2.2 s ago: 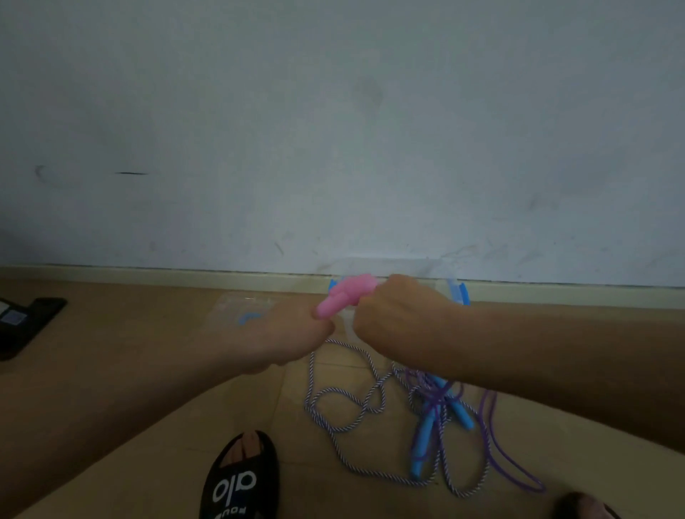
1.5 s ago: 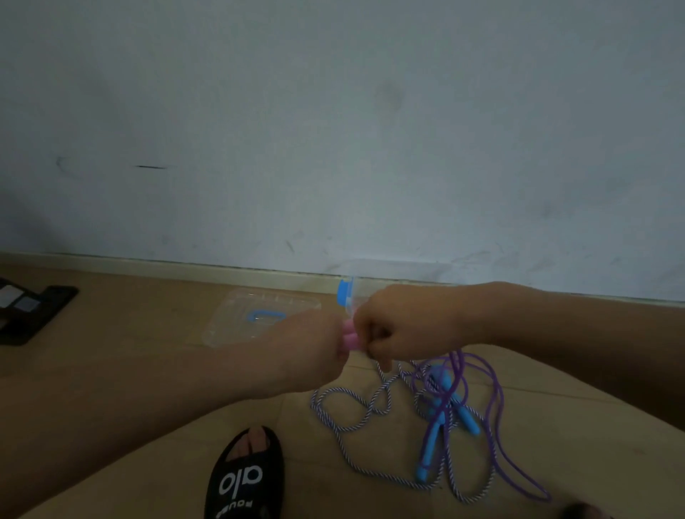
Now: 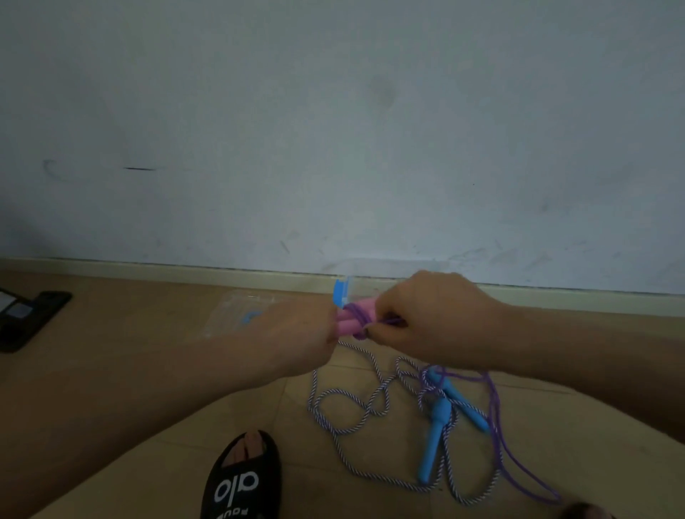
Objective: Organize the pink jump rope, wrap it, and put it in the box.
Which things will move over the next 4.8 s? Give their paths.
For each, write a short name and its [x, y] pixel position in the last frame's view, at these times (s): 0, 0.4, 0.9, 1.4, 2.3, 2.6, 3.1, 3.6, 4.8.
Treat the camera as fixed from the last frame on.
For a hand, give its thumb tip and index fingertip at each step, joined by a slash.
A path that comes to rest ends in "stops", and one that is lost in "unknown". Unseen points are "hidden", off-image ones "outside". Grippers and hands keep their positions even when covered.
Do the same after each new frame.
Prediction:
pink-handled jump rope with purple cord: [358, 318] [409, 346] [360, 299] [372, 354] [364, 304] [352, 333] [406, 332] [356, 245] [333, 313]
left hand: [343, 319]/[328, 323] [384, 338]/[375, 323] [344, 304]/[329, 315] [340, 340]/[330, 353] [341, 322]/[334, 321] [342, 333]/[341, 336] [379, 339]/[373, 332] [363, 299]/[347, 304] [309, 319]/[314, 313]
right hand: [357, 320]/[395, 323] [348, 272]/[395, 286] [375, 343]/[399, 375] [333, 313]/[380, 315] [359, 361]/[378, 384] [358, 343]/[366, 343] [329, 237]/[383, 262] [390, 328]/[398, 396] [352, 290]/[400, 295]

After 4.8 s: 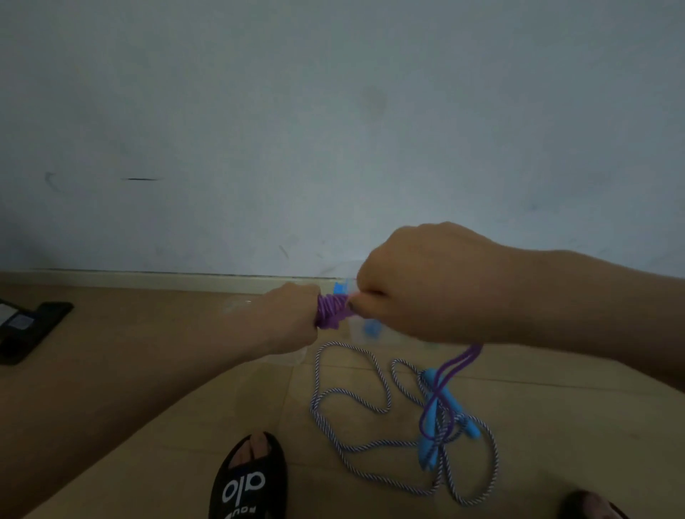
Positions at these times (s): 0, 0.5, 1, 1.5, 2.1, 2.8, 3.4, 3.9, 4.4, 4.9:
pink-handled jump rope with purple cord: [334, 310] [401, 274] [353, 294] [380, 327] [345, 292] [393, 336] [329, 251] [325, 252] [328, 234] [335, 239]
blue-handled jump rope with striped cord: [426, 430] [426, 430] [426, 430] [426, 430] [426, 430] [452, 419] [443, 413] [460, 437] [438, 435] [454, 448]
left hand: [311, 319]/[315, 313] [396, 309]/[397, 298] [341, 326]/[338, 325] [360, 325]/[370, 312] [332, 329]/[328, 327] [373, 344]/[374, 337] [331, 299]/[322, 292] [343, 298]/[332, 292] [357, 280]/[352, 271] [369, 281]/[355, 278]
right hand: [351, 285]/[396, 289] [399, 282]/[403, 299] [380, 299]/[425, 314] [344, 260]/[395, 270] [361, 322]/[396, 331] [364, 269]/[394, 300] [380, 322]/[389, 334] [382, 322]/[388, 360] [367, 364]/[394, 374] [362, 348]/[388, 394]

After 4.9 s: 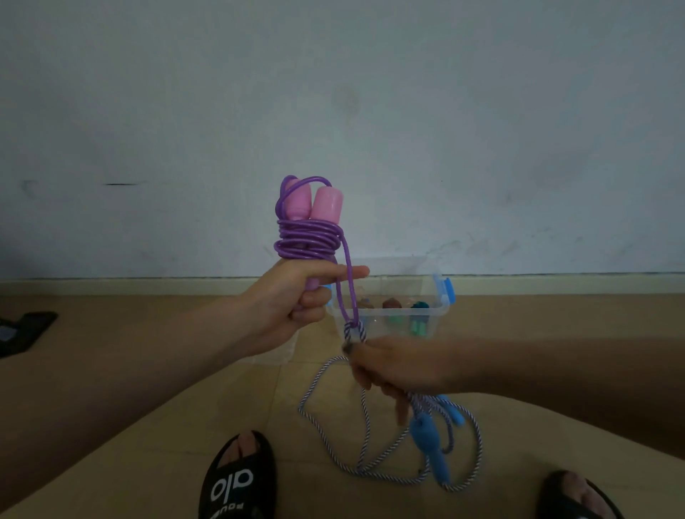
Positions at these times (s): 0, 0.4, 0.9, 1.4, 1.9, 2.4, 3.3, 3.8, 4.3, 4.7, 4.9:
pink-handled jump rope with purple cord: [308, 235] [299, 241] [287, 250] [322, 260] [330, 254] [311, 246] [274, 275] [299, 267] [326, 277] [322, 285] [316, 281]
blue-handled jump rope with striped cord: [421, 428] [391, 404] [415, 391] [399, 380] [383, 388] [370, 409] [378, 380] [399, 401] [371, 417] [384, 409] [398, 407]
left hand: [343, 275]/[329, 272] [322, 284]/[316, 277] [302, 293]/[293, 288] [338, 304]/[323, 300] [354, 298]/[353, 293] [333, 286]/[326, 285] [289, 312]/[284, 312] [318, 304]/[313, 302] [343, 318]/[336, 313] [334, 325]/[330, 324] [335, 322]/[330, 314]
right hand: [338, 340]/[364, 383] [370, 328]/[359, 347] [416, 347]/[435, 368] [380, 314]/[386, 324] [343, 334]/[365, 330] [331, 332]/[328, 348] [392, 236]/[402, 258] [445, 412]/[406, 365] [346, 364]/[355, 374] [351, 337]/[339, 348] [339, 335]/[334, 348]

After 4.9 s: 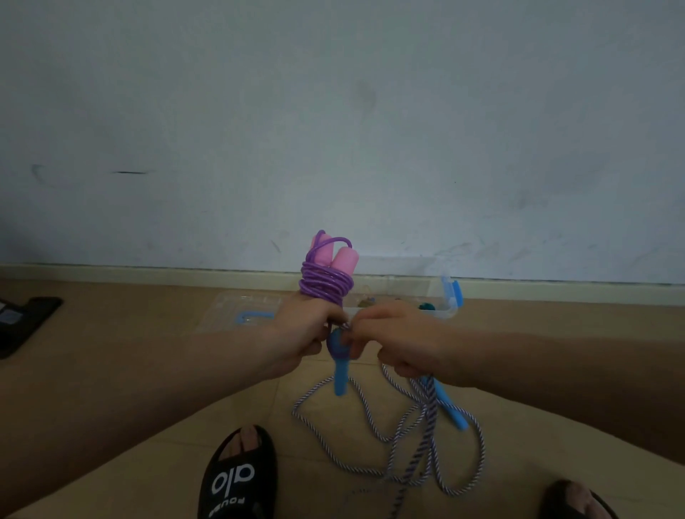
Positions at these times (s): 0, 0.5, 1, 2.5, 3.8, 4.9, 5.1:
pink-handled jump rope with purple cord: [326, 279] [331, 290] [297, 269] [354, 289] [361, 276] [370, 283] [374, 283]
blue-handled jump rope with striped cord: [412, 412] [404, 421] [404, 390] [432, 409] stops
left hand: [344, 321]/[340, 313] [344, 335]/[337, 329] [307, 300]/[302, 304] [351, 330]/[347, 324] [391, 292]/[365, 308] [397, 304]/[388, 277] [400, 303]/[393, 296]
right hand: [350, 335]/[344, 348] [340, 365]/[351, 378] [404, 335]/[419, 353] [378, 302]/[393, 306] [390, 256]/[389, 266] [399, 264]/[420, 251] [405, 263]/[413, 264]

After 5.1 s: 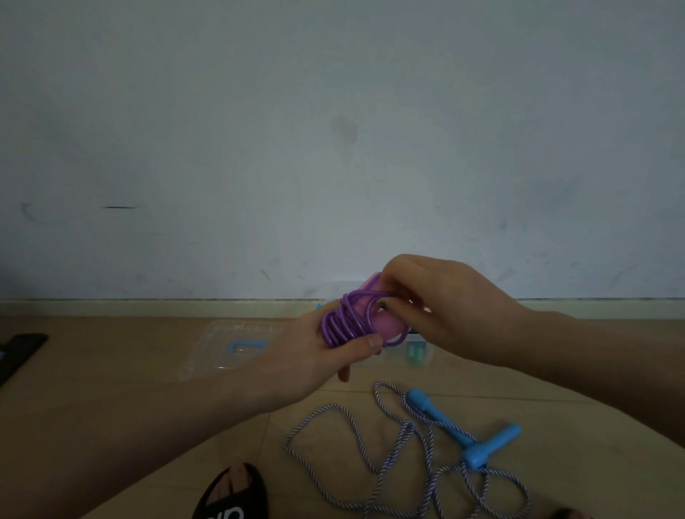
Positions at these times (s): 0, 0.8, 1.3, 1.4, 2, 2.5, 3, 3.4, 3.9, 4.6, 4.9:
pink-handled jump rope with purple cord: [355, 316] [354, 313] [350, 308] [338, 299] [337, 304] [345, 320] [345, 333] [333, 322] [358, 317] [376, 266] [380, 265]
left hand: [381, 335]/[375, 328] [383, 333]/[372, 321] [377, 313]/[362, 332] [367, 304]/[353, 323] [364, 317]/[353, 302] [368, 341]/[354, 313] [365, 358]/[351, 331] [352, 348]/[337, 320] [366, 343]/[347, 331] [390, 286]/[371, 290] [392, 289]/[375, 291]
right hand: [384, 296]/[392, 296] [391, 298]/[392, 295] [389, 318]/[369, 295] [387, 319]/[368, 287] [368, 309]/[348, 281] [383, 297]/[376, 300] [380, 313]/[380, 310] [373, 313]/[377, 333] [353, 324]/[376, 339] [367, 236]/[392, 248] [369, 242]/[382, 242]

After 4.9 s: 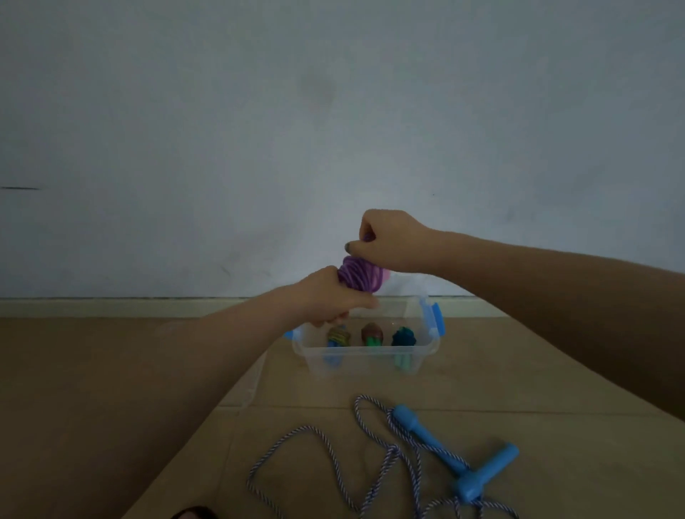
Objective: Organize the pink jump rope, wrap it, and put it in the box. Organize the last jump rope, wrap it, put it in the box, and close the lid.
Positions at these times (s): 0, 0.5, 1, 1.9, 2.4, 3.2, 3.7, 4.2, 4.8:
pink-handled jump rope with purple cord: [362, 274] [353, 304] [344, 318] [357, 325] stops
blue-handled jump rope with striped cord: [412, 458] [412, 458] [412, 458] [412, 458] [416, 491] [396, 450] [339, 468] [355, 504] [345, 504]
left hand: [376, 304]/[354, 305] [363, 329]/[355, 338] [336, 333]/[333, 329] [405, 408]/[409, 399] [403, 423]/[414, 407] [409, 401]/[408, 397] [351, 382]/[351, 384] [293, 390]/[263, 349] [282, 433]/[270, 449]
right hand: [347, 243]/[364, 242] [334, 302]/[341, 318] [328, 330]/[332, 329] [472, 423]/[454, 407] [469, 471]/[450, 449] [431, 427]/[418, 421] [374, 408]/[391, 352] [314, 454]/[325, 448] [323, 428]/[347, 456]

